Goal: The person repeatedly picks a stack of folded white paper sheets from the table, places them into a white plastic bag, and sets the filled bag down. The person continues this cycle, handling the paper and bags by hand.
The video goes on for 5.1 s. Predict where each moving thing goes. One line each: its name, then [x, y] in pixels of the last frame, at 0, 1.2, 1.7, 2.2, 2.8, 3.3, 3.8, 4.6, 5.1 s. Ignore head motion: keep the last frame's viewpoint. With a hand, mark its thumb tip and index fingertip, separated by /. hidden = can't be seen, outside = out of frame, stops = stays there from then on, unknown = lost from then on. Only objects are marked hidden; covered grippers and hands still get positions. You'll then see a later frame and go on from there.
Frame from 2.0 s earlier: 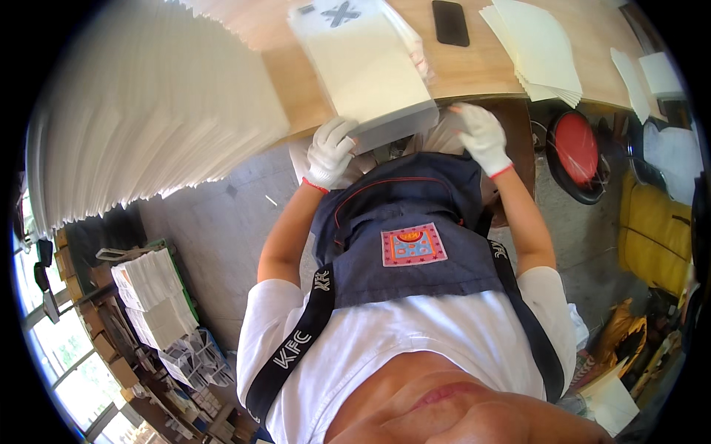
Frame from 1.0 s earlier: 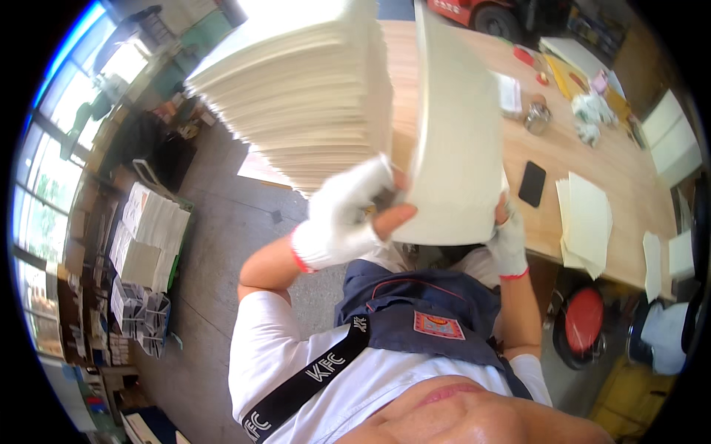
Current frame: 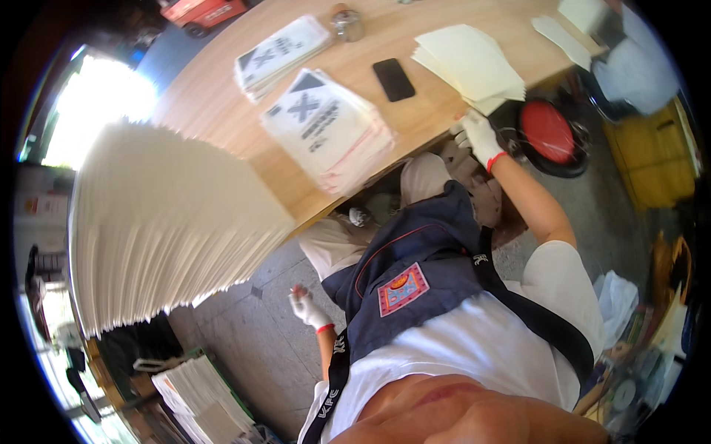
bundle of cream paper sheets: [472, 61] [417, 151] [395, 162] [387, 173] [340, 144] [339, 146] [345, 148] [343, 168] [273, 137]
printed translucent plastic bag: [322, 124] [318, 118] [316, 121] [318, 132] [336, 140] [335, 144] [342, 146] [343, 168] [268, 143]
left hand: [298, 290]/[295, 282] [318, 160]/[320, 148] [314, 162]/[320, 151] [347, 173]/[339, 162] [383, 194]/[385, 187] [355, 211]/[360, 212] [347, 217]/[344, 214] [332, 215]/[328, 216] [247, 238]/[229, 231]
right hand: [458, 117]/[453, 120] [475, 148]/[462, 140] [442, 174]/[436, 166] [437, 195]/[429, 194] [393, 166]/[380, 167] [367, 210]/[365, 204] [503, 196]/[501, 188] [403, 164]/[411, 166] [351, 132]/[347, 141]

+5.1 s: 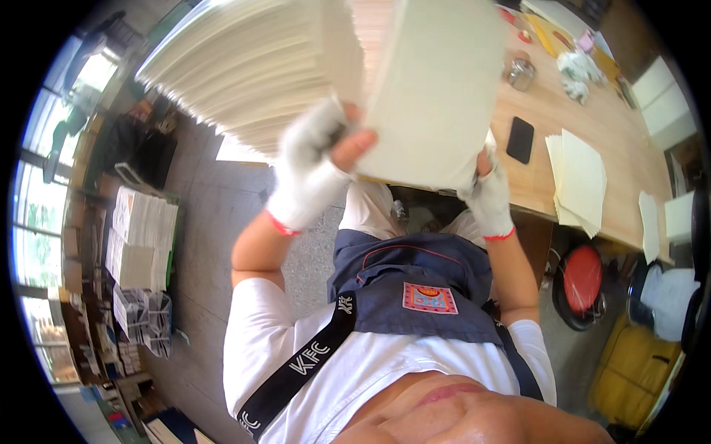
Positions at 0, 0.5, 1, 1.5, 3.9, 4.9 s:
bundle of cream paper sheets: [431, 94] outside hidden hidden hidden hidden
printed translucent plastic bag: [431, 94] outside hidden hidden hidden hidden
bundle of cream paper sheets: [583, 178] [583, 178] [583, 178] [582, 178] [448, 148] [449, 154]
printed translucent plastic bag: [451, 117] [451, 117] [451, 117] [451, 123] [446, 142] [450, 148]
left hand: [375, 137]/[359, 120] [130, 49]/[138, 43] [290, 223]/[293, 216] [443, 162]/[444, 151] [436, 217]/[441, 213] [398, 209]/[399, 204]
right hand: [480, 144]/[470, 147] outside/[288, 1] [536, 197]/[531, 193] [563, 201]/[558, 203] [465, 202]/[455, 197] [523, 262]/[524, 261]

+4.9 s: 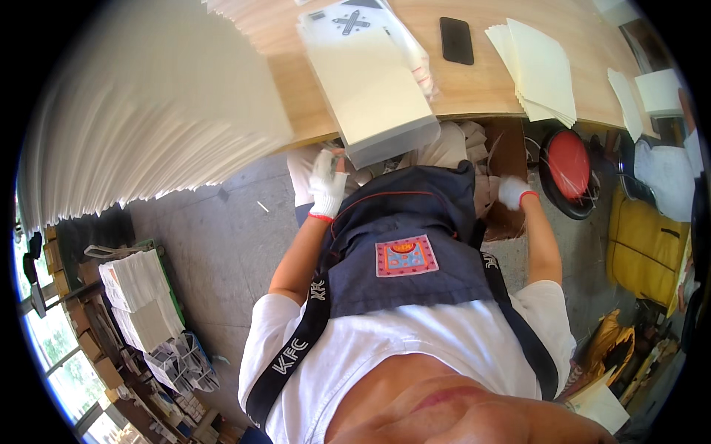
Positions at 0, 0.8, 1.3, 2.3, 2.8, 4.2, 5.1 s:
bundle of cream paper sheets: [372, 87] [363, 102] [331, 43] hidden hidden hidden hidden
printed translucent plastic bag: [370, 81] [361, 102] [349, 34] hidden hidden hidden hidden
bundle of cream paper sheets: [542, 67] [542, 67] [542, 67] [542, 67] [535, 65] [540, 99] [539, 94]
left hand: [344, 163]/[343, 158] [331, 147]/[332, 149] [296, 143]/[275, 136] [200, 376]/[188, 349] [286, 427]/[308, 420] [246, 410]/[258, 397] [268, 395]/[279, 385]
right hand: [501, 165]/[501, 164] [430, 118]/[431, 125] [418, 82]/[403, 83] [476, 82]/[470, 86] [526, 94]/[516, 94] [529, 124]/[522, 124] [527, 126]/[520, 127]

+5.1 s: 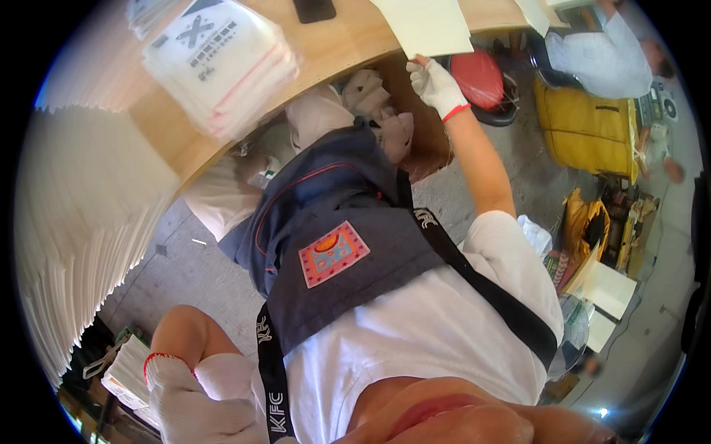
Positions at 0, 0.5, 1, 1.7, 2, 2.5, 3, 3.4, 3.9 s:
bundle of cream paper sheets: [427, 22] [422, 16] [425, 1] [309, 101] [300, 83] [315, 82] [284, 111] [270, 127] [268, 137]
printed translucent plastic bag: [216, 59] [216, 59] [203, 62] [210, 57] [215, 42] [216, 54] [186, 84] [191, 93] [196, 100]
left hand: outside [244, 411]/[238, 399] [234, 90]/[231, 94] [211, 101]/[206, 89] [195, 95]/[192, 87] [192, 118]/[189, 104] [209, 143]/[204, 127] [248, 119]/[236, 112] [264, 129]/[266, 118]
right hand: [423, 58]/[415, 62] [447, 51]/[433, 55] [453, 40]/[449, 35] [375, 88]/[359, 83] [355, 101]/[348, 93] [336, 115]/[330, 115] [353, 120]/[341, 114] [352, 133]/[339, 129] [335, 156]/[330, 154]

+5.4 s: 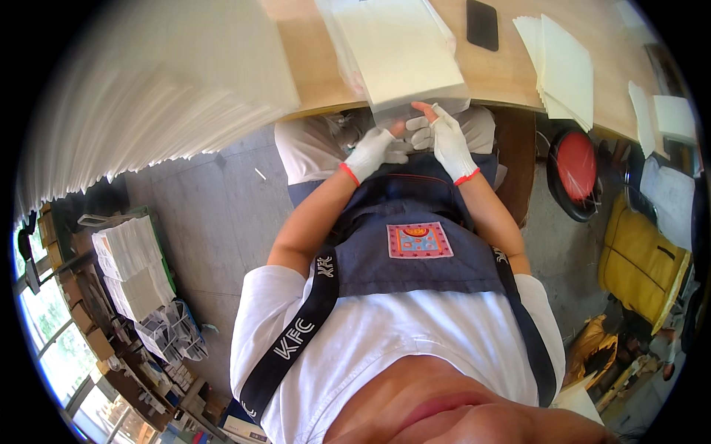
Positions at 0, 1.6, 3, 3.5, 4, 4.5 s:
left hand: [395, 122]/[404, 125] [352, 125]/[350, 119] [62, 210]/[49, 195] [34, 232]/[31, 201] [303, 160]/[306, 152] [377, 58]/[377, 45]
right hand: [429, 108]/[414, 105] [523, 174]/[524, 174] outside unknown

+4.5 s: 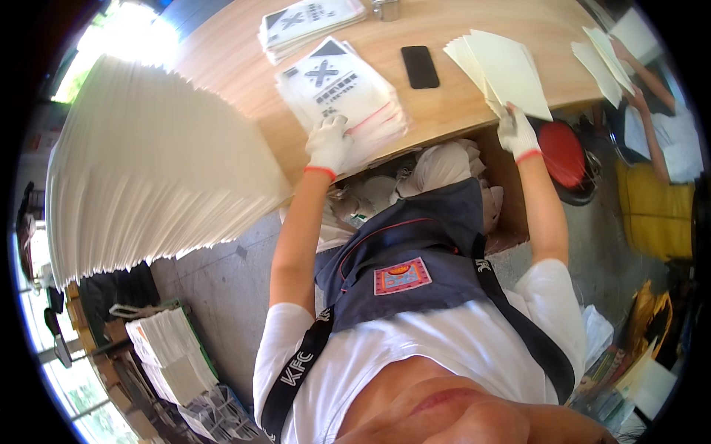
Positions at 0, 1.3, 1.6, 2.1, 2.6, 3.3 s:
bundle of cream paper sheets: [511, 73] [394, 143] [395, 148] [389, 168] [378, 177] [397, 157]
printed translucent plastic bag: [336, 94] [335, 90] [334, 96] [324, 122] [301, 140] [314, 129]
left hand: [346, 132]/[343, 120] [325, 140]/[332, 128] [331, 151]/[332, 134] [374, 178]/[393, 169] [326, 191]/[331, 178] [320, 175]/[324, 180]
right hand: [509, 105]/[508, 106] [441, 173]/[432, 171] [438, 181]/[430, 177] [435, 205]/[432, 202] [437, 196]/[434, 196] [458, 162]/[448, 157]

